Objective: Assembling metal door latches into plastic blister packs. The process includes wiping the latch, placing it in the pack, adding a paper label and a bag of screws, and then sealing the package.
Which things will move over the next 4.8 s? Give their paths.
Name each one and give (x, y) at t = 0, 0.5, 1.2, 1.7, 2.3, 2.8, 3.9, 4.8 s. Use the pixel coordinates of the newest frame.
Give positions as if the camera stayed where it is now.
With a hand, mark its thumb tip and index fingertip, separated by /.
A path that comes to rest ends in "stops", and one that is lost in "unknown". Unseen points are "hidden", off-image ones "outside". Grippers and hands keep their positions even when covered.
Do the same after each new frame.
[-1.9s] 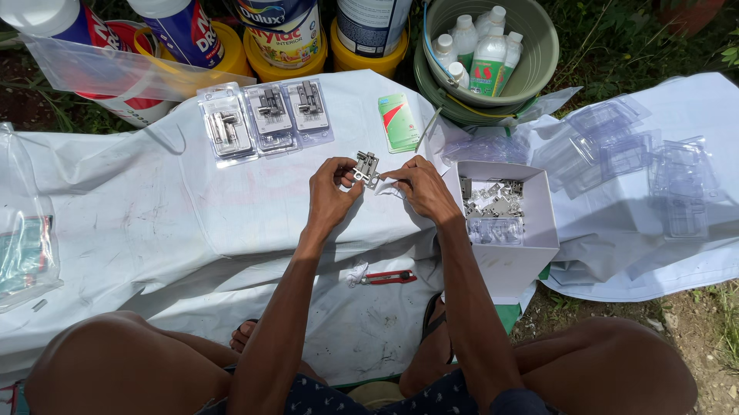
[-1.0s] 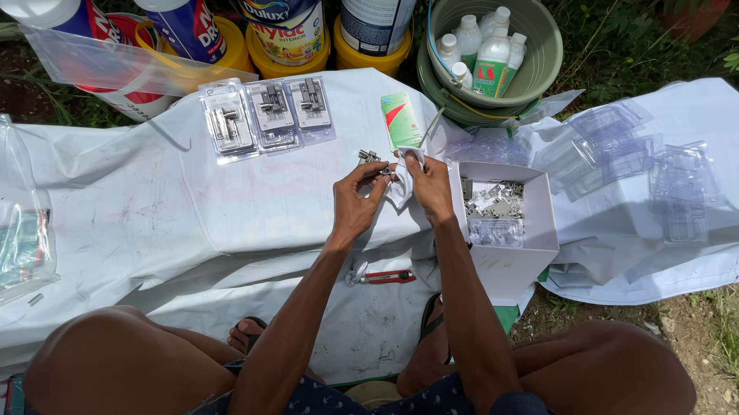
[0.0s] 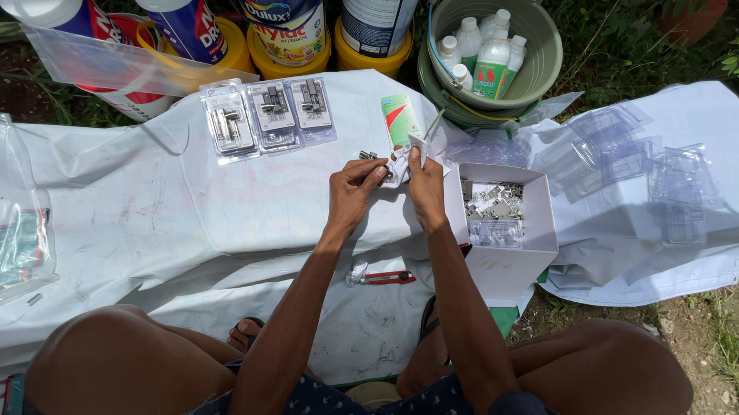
small metal latch catch piece: (387, 174) (373, 169) (367, 174) (363, 177) hidden hidden hidden (340, 167)
white wiping cloth: (403, 164) (391, 171) (390, 175) (389, 184) (377, 177) (388, 177) (382, 179) (411, 183)
left hand: (386, 175)/(385, 166) (387, 174)/(382, 155) (395, 179)/(383, 162) (393, 182)/(380, 168) (368, 164)/(376, 176) (380, 170)/(388, 169) (386, 176)/(377, 168) (355, 168)/(355, 161)
right hand: (415, 147)/(396, 162) (386, 167)/(389, 169) (379, 167)/(383, 168) (385, 179)/(385, 176) (372, 183)/(371, 170) (385, 177)/(379, 169) (379, 178)/(376, 167) (417, 167)/(418, 162)

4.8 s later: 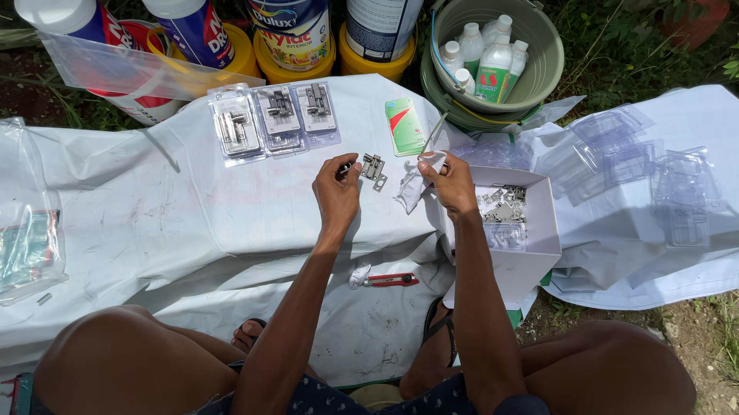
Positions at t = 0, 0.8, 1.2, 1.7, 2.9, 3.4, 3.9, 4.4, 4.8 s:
white wiping cloth: (415, 184) (423, 182) (423, 182) (423, 182) (423, 182) (423, 182) (410, 190) (366, 176) (345, 183)
clear plastic blister pack: hidden hidden hidden (513, 153) (377, 166) (364, 184) (360, 179) (363, 168) (362, 170)
left hand: (358, 171)/(358, 163) (360, 180)/(361, 175) (346, 182)/(357, 173) (346, 182)/(357, 175) (342, 155)/(339, 136) (313, 154)/(360, 145) (323, 154)/(367, 150) (343, 164)/(374, 161) (337, 164)/(374, 156)
right hand: (419, 170)/(421, 164) (482, 153)/(483, 150) (512, 156)/(523, 150) (532, 167)/(534, 160) (392, 197)/(394, 199) (383, 242)/(389, 230) (406, 205)/(407, 191) (367, 212)/(351, 199) (353, 211)/(350, 205)

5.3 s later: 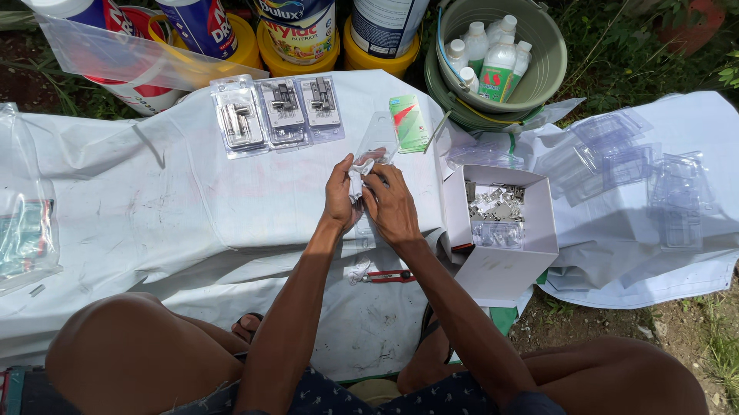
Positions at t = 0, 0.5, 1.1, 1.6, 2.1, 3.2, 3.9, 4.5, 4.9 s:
white wiping cloth: (356, 181) (355, 172) (360, 189) (363, 204) (361, 185) (370, 178) (364, 201) (368, 222) (361, 220)
left hand: (348, 159)/(377, 154) (345, 157)/(378, 154) (345, 157)/(380, 158) (338, 156)/(374, 154) (347, 155)/(383, 156) (343, 153)/(379, 152) (336, 155)/(376, 154) stops
right hand: (364, 192)/(363, 187) (365, 200)/(354, 189) (364, 203)/(359, 195) (366, 215)/(364, 214) (364, 201)/(354, 184) (374, 198)/(377, 185) (354, 222)/(366, 209) (375, 231)/(369, 230) (366, 232)/(368, 227)

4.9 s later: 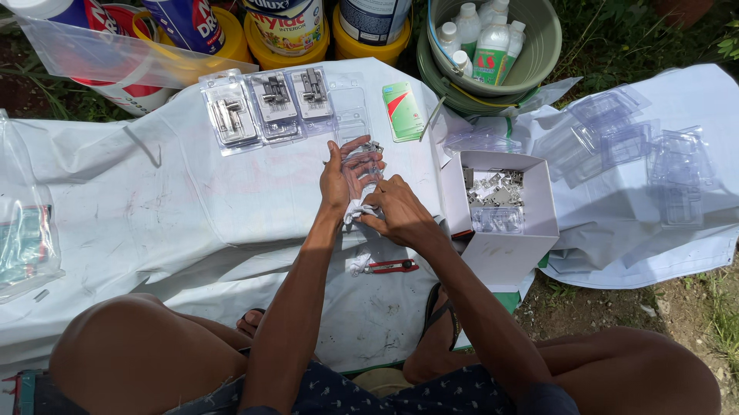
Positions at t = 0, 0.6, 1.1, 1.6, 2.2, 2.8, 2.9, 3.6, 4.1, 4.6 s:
white wiping cloth: (359, 211) (373, 173) (362, 191) (361, 194) (364, 192) (368, 198) (366, 193) (371, 206) (363, 140) (354, 145)
left hand: (329, 147)/(367, 144) (340, 148)/(376, 149) (336, 146)/(374, 145) (333, 146)/(372, 144) (335, 147)/(373, 145) (340, 148)/(374, 147) (333, 148)/(371, 144) (332, 145)/(364, 135) (345, 144)/(357, 126) (344, 149)/(363, 133)
right hand: (366, 223)/(367, 218) (382, 190)/(373, 179) (370, 202)/(355, 191) (371, 206)/(360, 199) (370, 206)/(363, 184) (382, 212)/(366, 186) (380, 212)/(359, 182) (382, 213)/(371, 215) (370, 150)/(365, 122) (359, 150)/(350, 147)

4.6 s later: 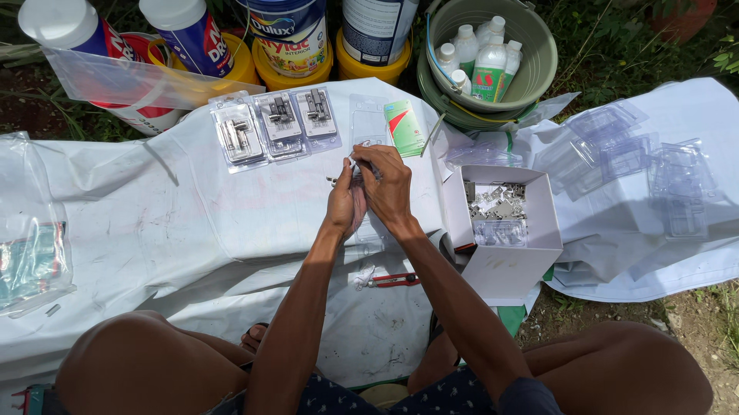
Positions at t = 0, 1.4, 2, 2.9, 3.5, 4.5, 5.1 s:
metal door latch: (373, 167) (373, 167) (373, 167) (373, 167) (387, 160) (394, 169) (389, 176)
white wiping cloth: (356, 161) (359, 140) (360, 113) (397, 177) (378, 202) stops
clear plastic blister pack: (368, 173) (368, 182) (370, 184) (318, 181) (335, 182) (343, 184) (344, 186)
left hand: (347, 165)/(365, 150) (333, 162)/(362, 149) (341, 160)/(366, 152) (279, 153)/(325, 150) (300, 157)/(345, 159) (310, 159)/(353, 161) (309, 160)/(352, 162)
right hand: (361, 166)/(352, 164) (366, 141)/(359, 121) (365, 115)/(359, 112) (388, 183)/(389, 169) (374, 179)/(392, 153) (383, 190)/(394, 160) (384, 182)/(391, 165)

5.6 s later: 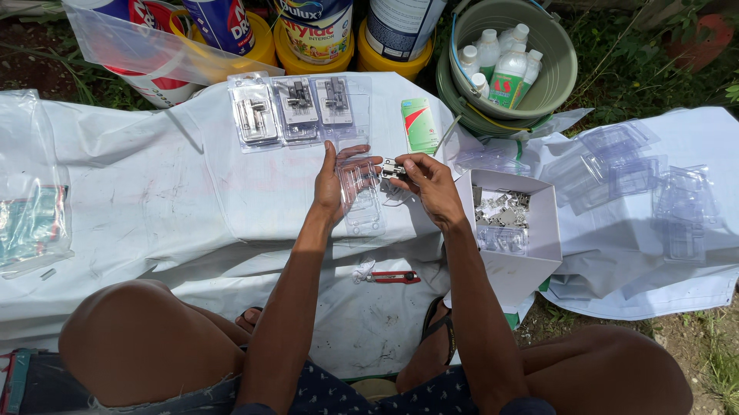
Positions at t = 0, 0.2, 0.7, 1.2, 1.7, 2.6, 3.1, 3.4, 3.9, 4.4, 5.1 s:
metal door latch: (393, 169) (395, 168) (397, 168) (403, 173) (395, 166) (391, 167) (395, 184) (404, 166) (392, 163) (385, 172) (385, 171)
left hand: (325, 147)/(367, 154) (326, 147)/(368, 153) (325, 148)/(367, 154) (325, 147)/(368, 153) (325, 148)/(367, 154) (326, 148)/(367, 154) (325, 146)/(367, 153) (332, 145)/(369, 152) (338, 147)/(369, 151) (332, 144)/(371, 154) (339, 147)/(381, 168)
right hand: (407, 166)/(399, 164) (408, 167)/(398, 166) (414, 160)/(400, 164) (415, 161)/(412, 157) (401, 176)/(397, 165) (397, 174)/(394, 166) (402, 170)/(396, 172) (412, 165)/(410, 159) (405, 167)/(404, 153) (389, 190)/(397, 161) (393, 187)/(399, 165)

